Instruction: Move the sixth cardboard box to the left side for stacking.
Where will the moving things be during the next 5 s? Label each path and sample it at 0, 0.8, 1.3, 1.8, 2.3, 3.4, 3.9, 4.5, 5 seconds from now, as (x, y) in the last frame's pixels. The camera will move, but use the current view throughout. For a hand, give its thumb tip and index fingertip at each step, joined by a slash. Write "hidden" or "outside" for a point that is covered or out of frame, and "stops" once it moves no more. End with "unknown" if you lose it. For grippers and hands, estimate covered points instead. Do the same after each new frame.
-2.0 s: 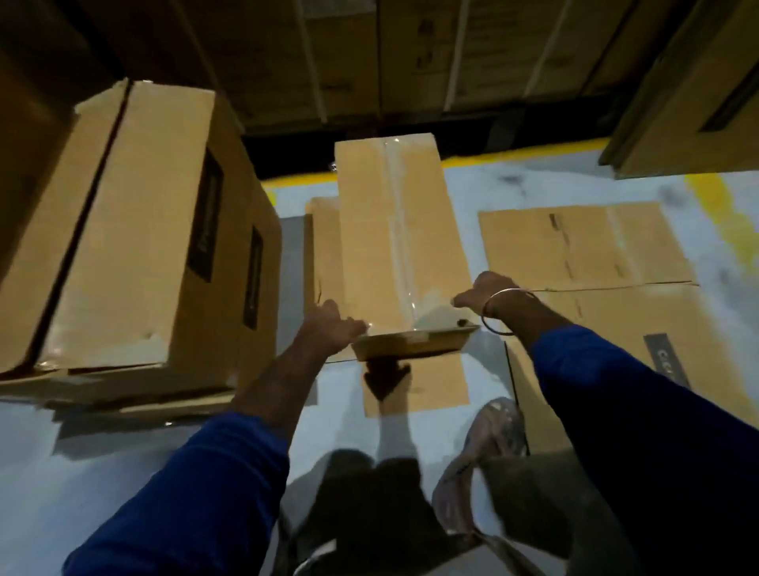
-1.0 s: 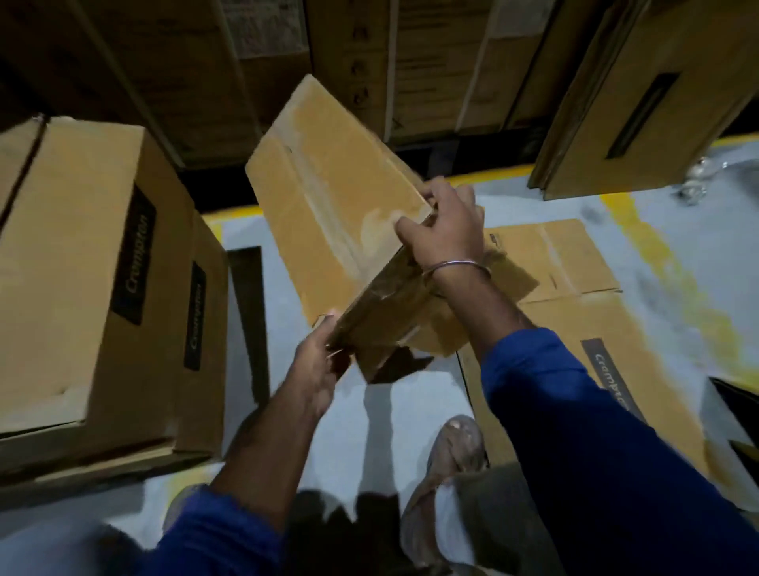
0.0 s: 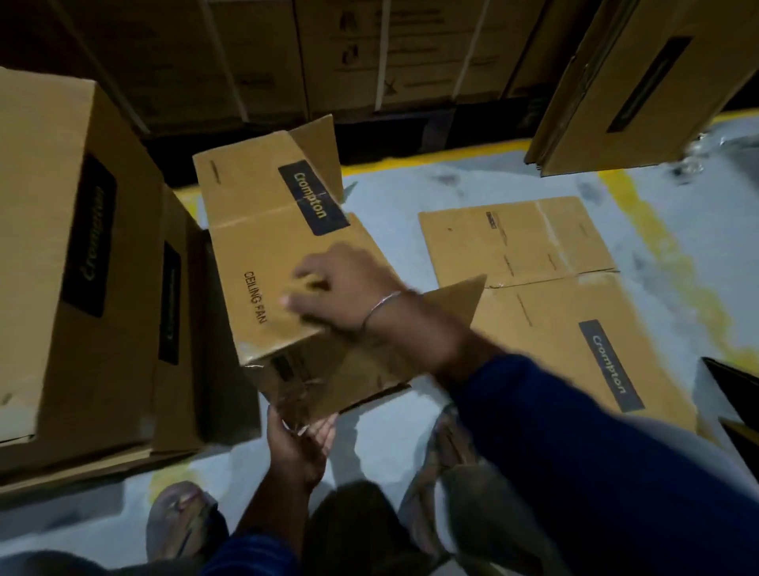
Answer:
Crompton cardboard box with torn flap: (311, 261) (308, 251) (337, 279) (353, 296) (355, 296) (317, 306) (314, 314) (319, 317) (346, 327)
left hand: (282, 393)/(314, 400) (212, 366)/(228, 382) (271, 350)/(295, 372) (291, 312)/(314, 285) (325, 364)/(350, 342) (239, 353)/(231, 364) (223, 371)/(195, 386) (231, 365)/(199, 382) (304, 368)/(307, 323)
right hand: (281, 299)/(295, 276) (443, 228)/(447, 219) (396, 371)/(377, 349) (316, 425)/(313, 415) (317, 437)/(313, 441) (331, 408)/(338, 363) (331, 209)/(342, 178) (394, 175)/(370, 195) (437, 234)/(432, 251)

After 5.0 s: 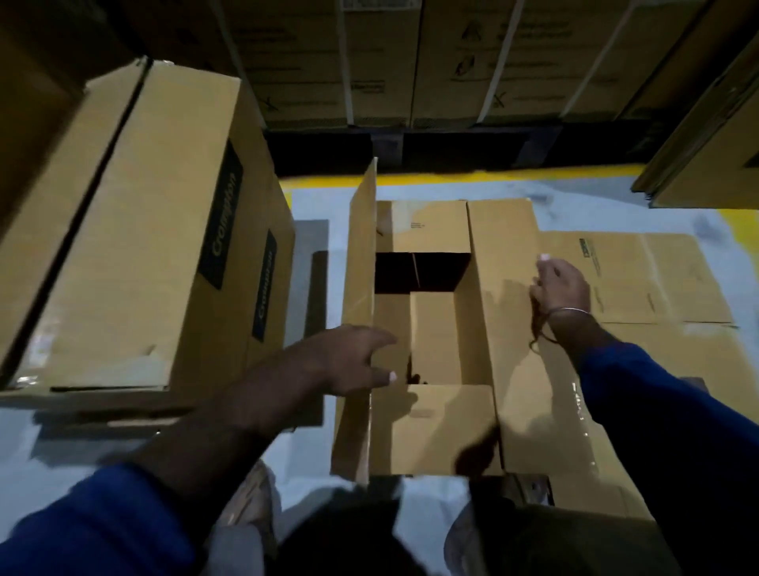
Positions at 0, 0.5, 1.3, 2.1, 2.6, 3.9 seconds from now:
Crompton cardboard box with torn flap: (433, 338) (436, 327) (408, 328) (419, 177) (99, 105) (100, 133)
left hand: (395, 373)/(399, 328) (403, 473)/(404, 391) (373, 457)/(352, 465) (367, 298)/(343, 282) unknown
right hand: (540, 257)/(529, 275) (576, 313)/(556, 337) (456, 416)/(502, 394) (505, 271)/(538, 219) outside/(43, 59) outside

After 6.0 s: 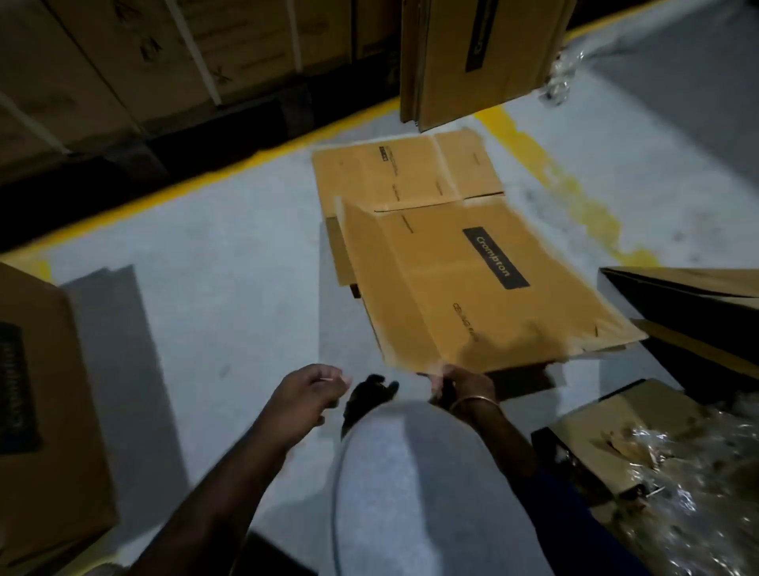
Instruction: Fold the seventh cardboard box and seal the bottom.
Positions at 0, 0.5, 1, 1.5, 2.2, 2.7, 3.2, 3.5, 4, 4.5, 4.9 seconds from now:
Crompton cardboard box: (457, 261) (447, 254) (170, 305) outside (49, 308) (27, 327) (46, 321) (27, 326) (37, 376) (89, 400) (81, 400)
left hand: (348, 378)/(347, 381) (343, 279)/(352, 279) (66, 238)/(87, 287) outside (47, 491)/(29, 544) (45, 501)/(19, 561) (70, 507)/(63, 537) (71, 521)/(33, 513) outside/(42, 397) outside outside
right hand: (439, 374)/(437, 379) (423, 342)/(413, 347) (91, 187)/(160, 217) outside/(71, 336) (102, 255)/(175, 268) (84, 261)/(146, 271) (138, 263)/(160, 260) (153, 262)/(164, 248) (129, 274)/(141, 243) (149, 248)/(168, 169) (225, 246)/(229, 252)

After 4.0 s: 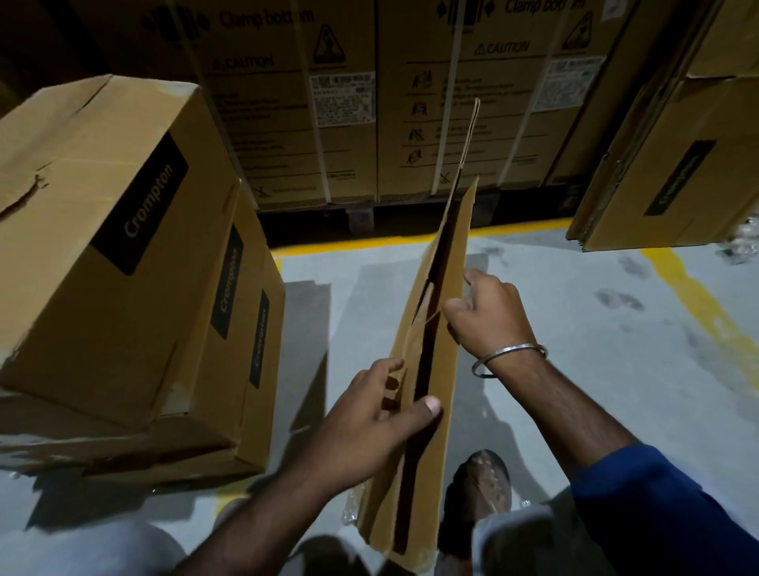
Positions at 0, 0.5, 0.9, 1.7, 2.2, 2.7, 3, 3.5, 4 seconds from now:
Crompton cardboard box: (421, 338) (422, 362) (429, 360) (428, 340) (427, 332) (402, 327) (416, 329) (389, 332) (392, 340)
left hand: (435, 396)/(412, 351) (369, 364)/(362, 385) (347, 363)/(349, 376) (264, 400)/(177, 319) (370, 404)/(327, 315) (262, 319)/(254, 328) (270, 330)/(260, 333) (242, 403)/(235, 425) (270, 328)/(258, 320)
right hand: (462, 301)/(461, 285) (472, 290)/(491, 249) (506, 302)/(515, 307) (554, 300)/(557, 305) (535, 289)/(537, 298) (503, 293)/(522, 279) (542, 315)/(536, 307) (506, 271)/(500, 249) (514, 330)/(513, 322)

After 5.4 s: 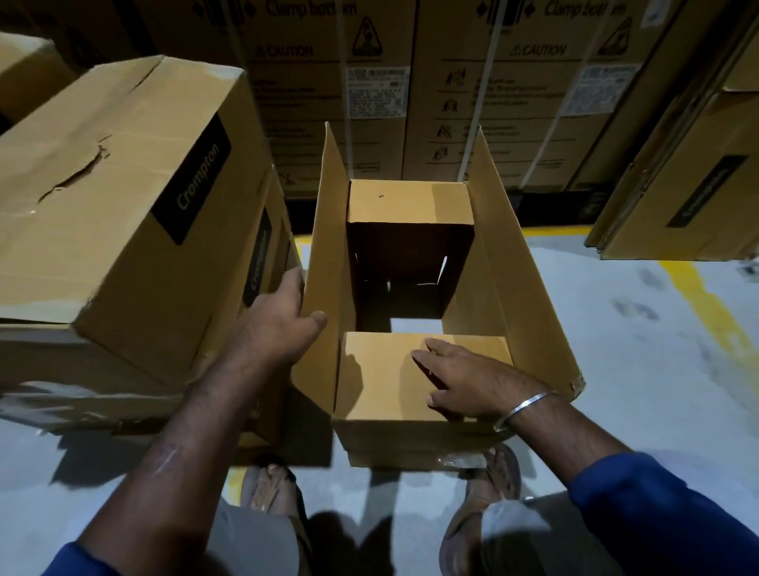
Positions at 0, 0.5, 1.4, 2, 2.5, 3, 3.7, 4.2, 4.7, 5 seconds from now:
left hand: (325, 308)/(301, 262) (333, 303)/(307, 244) (394, 326)/(364, 267) (418, 386)/(404, 342) (407, 368)/(397, 333) (390, 372)/(344, 343) (387, 390)/(333, 344) (309, 414)/(296, 376) outside unknown
right hand: (429, 395)/(412, 344) (396, 303)/(400, 257) (417, 214)/(421, 183) (473, 292)/(476, 273) (449, 357)/(445, 310) (442, 355)/(490, 293) (443, 359)/(475, 304) (410, 355)/(403, 345) outside unknown

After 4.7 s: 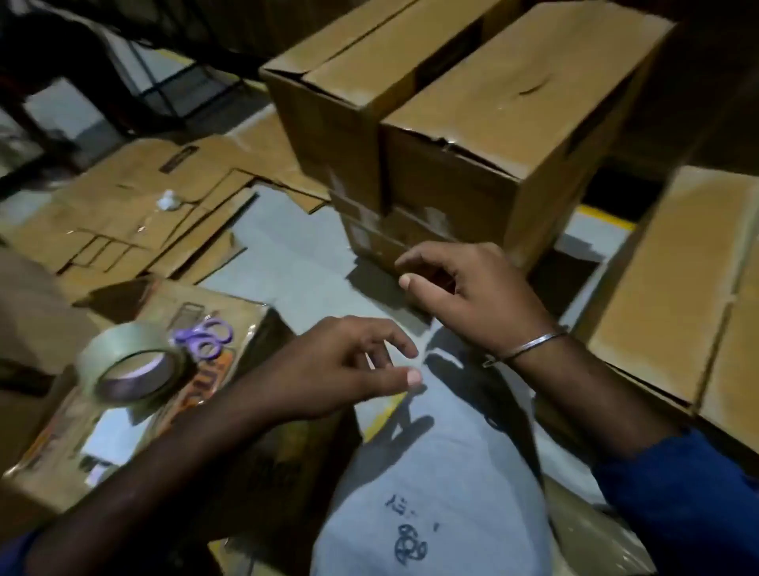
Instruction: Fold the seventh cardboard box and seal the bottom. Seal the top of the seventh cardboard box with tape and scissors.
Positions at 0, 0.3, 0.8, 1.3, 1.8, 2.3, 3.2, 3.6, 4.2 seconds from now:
roll of clear tape: (130, 366) (130, 366) (144, 372) (149, 376) (148, 369) (334, 286) hidden hidden outside
purple-handled scissors: (199, 340) (199, 340) (199, 336) (194, 333) (202, 325) (421, 247) outside outside outside
left hand: (426, 376)/(420, 355) (200, 342)/(197, 342) (191, 338)/(167, 332) (187, 335)/(181, 320) (195, 321)/(186, 315) (382, 231)/(378, 224) outside outside outside
right hand: (405, 270)/(397, 263) (263, 328)/(269, 323) (197, 343)/(217, 328) (200, 336)/(221, 317) (222, 327)/(228, 319) (442, 264)/(456, 257) outside outside outside

